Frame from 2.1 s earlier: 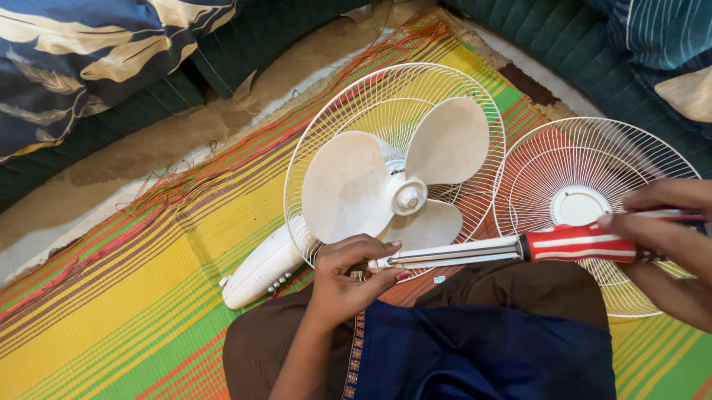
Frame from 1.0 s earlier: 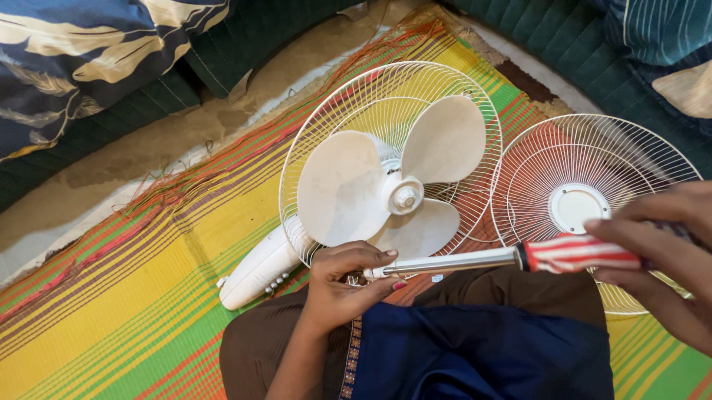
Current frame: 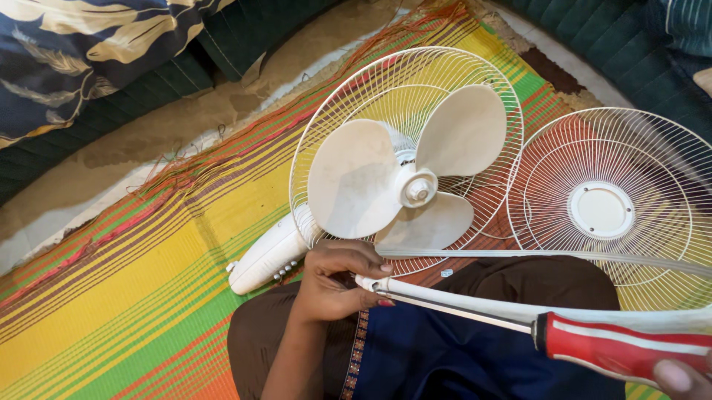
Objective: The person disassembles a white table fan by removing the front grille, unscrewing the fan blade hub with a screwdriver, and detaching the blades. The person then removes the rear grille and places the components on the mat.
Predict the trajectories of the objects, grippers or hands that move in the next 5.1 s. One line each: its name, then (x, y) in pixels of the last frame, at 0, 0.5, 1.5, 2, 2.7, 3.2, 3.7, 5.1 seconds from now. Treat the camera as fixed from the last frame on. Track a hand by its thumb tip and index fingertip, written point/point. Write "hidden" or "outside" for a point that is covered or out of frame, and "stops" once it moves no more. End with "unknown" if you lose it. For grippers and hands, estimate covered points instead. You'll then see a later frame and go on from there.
screwdriver with flag-pattern handle: (556, 334) (546, 338) (535, 249) (531, 230) (529, 248) (532, 245) (527, 257) (527, 244)
white plastic grille rim ring: (545, 287) (543, 288) (544, 245) stops
left hand: (383, 303)/(382, 274) (390, 304)/(388, 274) (404, 270)/(402, 247) (406, 261)/(400, 246) (405, 273)/(400, 253) (400, 272)/(397, 253) (400, 274)/(397, 253) (400, 268)/(392, 250)
right hand: (649, 323)/(661, 299) (635, 323)/(649, 291) (603, 276)/(596, 231) (581, 245)/(579, 195) (615, 269)/(580, 249) (593, 264)/(581, 209) (630, 269)/(583, 241) (592, 259)/(572, 222)

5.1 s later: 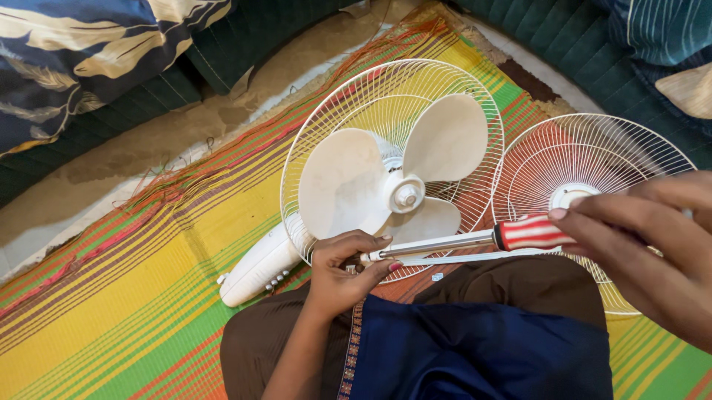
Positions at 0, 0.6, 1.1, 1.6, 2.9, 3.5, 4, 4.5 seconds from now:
screwdriver with flag-pattern handle: (515, 234) (520, 243) (529, 258) (534, 260) (608, 216) (613, 225) (554, 278) (543, 294)
white plastic grille rim ring: (534, 240) (536, 243) (536, 248) (534, 249) (533, 239) (531, 239) (539, 261) (547, 262)
left hand: (395, 265)/(386, 248) (396, 266)/(387, 249) (400, 270)/(391, 251) (404, 275)/(398, 253) (401, 257)/(391, 234) (388, 247)/(385, 236) (381, 265)/(378, 251) (384, 268)/(382, 254)
right hand: (577, 246)/(555, 210) (608, 254)/(559, 230) (611, 253)/(563, 238) (602, 250)/(571, 247) (629, 244)/(636, 211) (626, 255)/(640, 216) (614, 300)/(588, 252) (632, 314)/(566, 292)

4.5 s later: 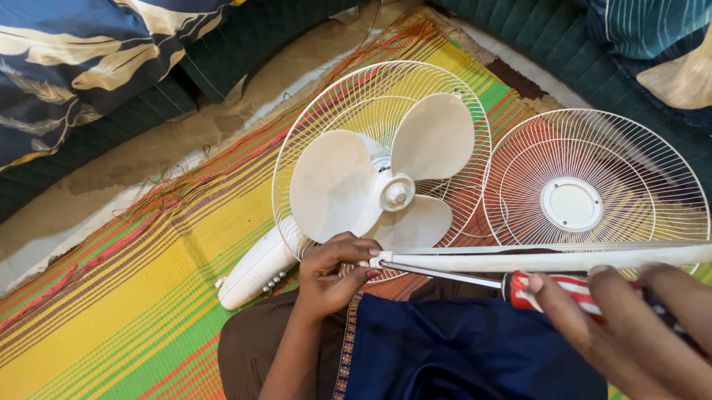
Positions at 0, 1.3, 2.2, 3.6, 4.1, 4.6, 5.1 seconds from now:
screwdriver with flag-pattern handle: (523, 289) (523, 262) (514, 248) (519, 245) (598, 207) (646, 203) outside
white plastic grille rim ring: (528, 258) (516, 254) (512, 248) (514, 229) (507, 243) (532, 238) (614, 236)
left hand: (372, 269)/(369, 255) (367, 269)/(363, 257) (377, 259)/(370, 246) (370, 260)/(363, 245) (380, 258)/(378, 242) (408, 254)/(410, 234) (477, 240)/(493, 214)
right hand: (608, 305)/(544, 285) (600, 254)/(558, 229) (601, 274)/(578, 233) (589, 266)/(556, 251) (622, 247)/(627, 210) (653, 238)/(689, 219) outside

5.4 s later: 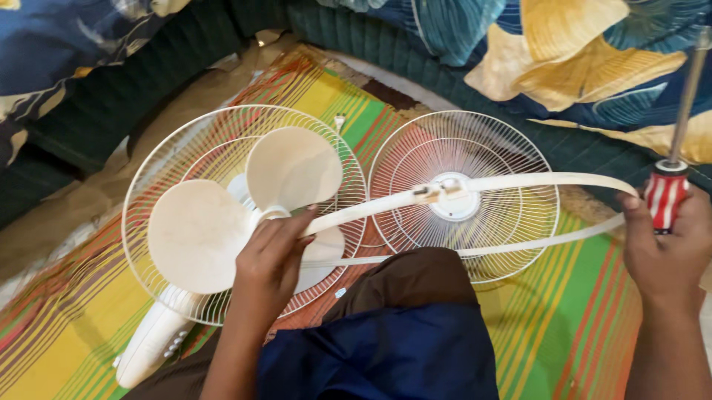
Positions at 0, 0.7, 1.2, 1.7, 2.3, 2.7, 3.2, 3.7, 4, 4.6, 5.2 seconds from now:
screwdriver with flag-pattern handle: (672, 162) (607, 226) (533, 266) (483, 272) (421, 277) (370, 325) (365, 340) (364, 340) (347, 347) (356, 334) (355, 347)
white plastic grille rim ring: (467, 217) (494, 166) (464, 166) (381, 191) (375, 203) (367, 213) (357, 216) stops
left hand: (310, 235)/(312, 207) (356, 273)/(350, 243) (338, 293)/(333, 265) (376, 266)/(380, 242) (293, 236)/(305, 215) (265, 230)/(297, 226) (263, 235)/(284, 227) (274, 239)/(295, 229) (280, 241)/(300, 230) (279, 245)/(300, 231) (280, 251)/(305, 235)
right hand: (631, 208)/(650, 207) (585, 242)/(585, 242) (517, 268)/(512, 269) (466, 285)/(478, 279) (424, 300)/(434, 274) (389, 357)/(391, 315) (390, 380)/(386, 340) (382, 379)/(384, 337) (356, 381)/(347, 354) (353, 360)/(365, 328) (355, 375)/(350, 345)

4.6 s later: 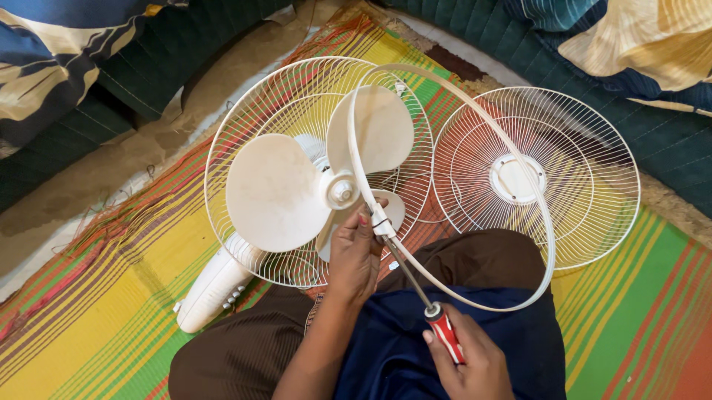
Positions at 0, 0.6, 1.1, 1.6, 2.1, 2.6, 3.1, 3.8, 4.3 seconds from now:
screwdriver with flag-pattern handle: (433, 311) (424, 324) (427, 316) (430, 312) (459, 323) (469, 315) (531, 294) outside (581, 322)
white plastic grille rim ring: (452, 189) (453, 191) (454, 190) (453, 190) (449, 191) (448, 191) (481, 174) (693, 105) (541, 213)
left hand: (364, 213)/(382, 201) (369, 219)/(390, 205) (359, 217)/(385, 205) (364, 219)/(380, 197) (353, 215)/(370, 190) (368, 220)/(377, 201) (390, 233)/(399, 216) (398, 235)/(412, 225) (294, 253)/(304, 244)
right hand: (430, 337)/(443, 306) (426, 352)/(417, 321) (420, 346)/(430, 307) (426, 337)/(433, 301) (448, 340)/(465, 310) (460, 328)/(472, 307) (512, 298)/(529, 295) (708, 283)/(682, 280) (593, 308)/(582, 313)

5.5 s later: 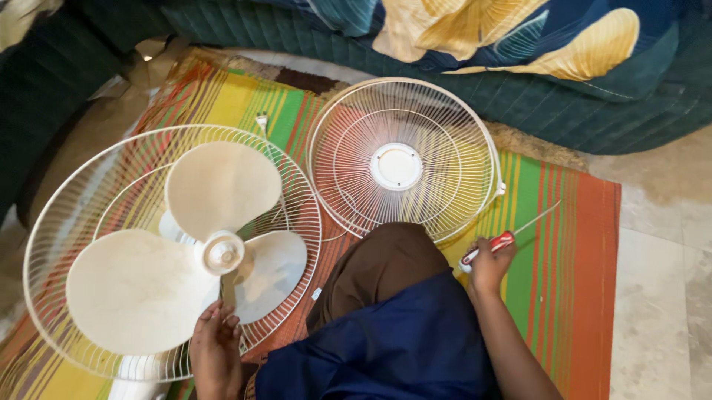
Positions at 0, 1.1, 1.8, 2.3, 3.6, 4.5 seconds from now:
screwdriver with flag-pattern handle: (504, 239) (336, 173) (342, 181) (336, 195) stops
left hand: (215, 315)/(219, 302) (118, 337)/(54, 361) (127, 329)/(60, 362) (139, 330)/(55, 368) (149, 328)/(83, 347) (148, 332)/(89, 350)
right hand: (480, 236)/(493, 232) (336, 176)/(340, 159) (337, 182)/(344, 165) (226, 277)/(228, 247) (215, 269)/(235, 253) (227, 267)/(232, 248)

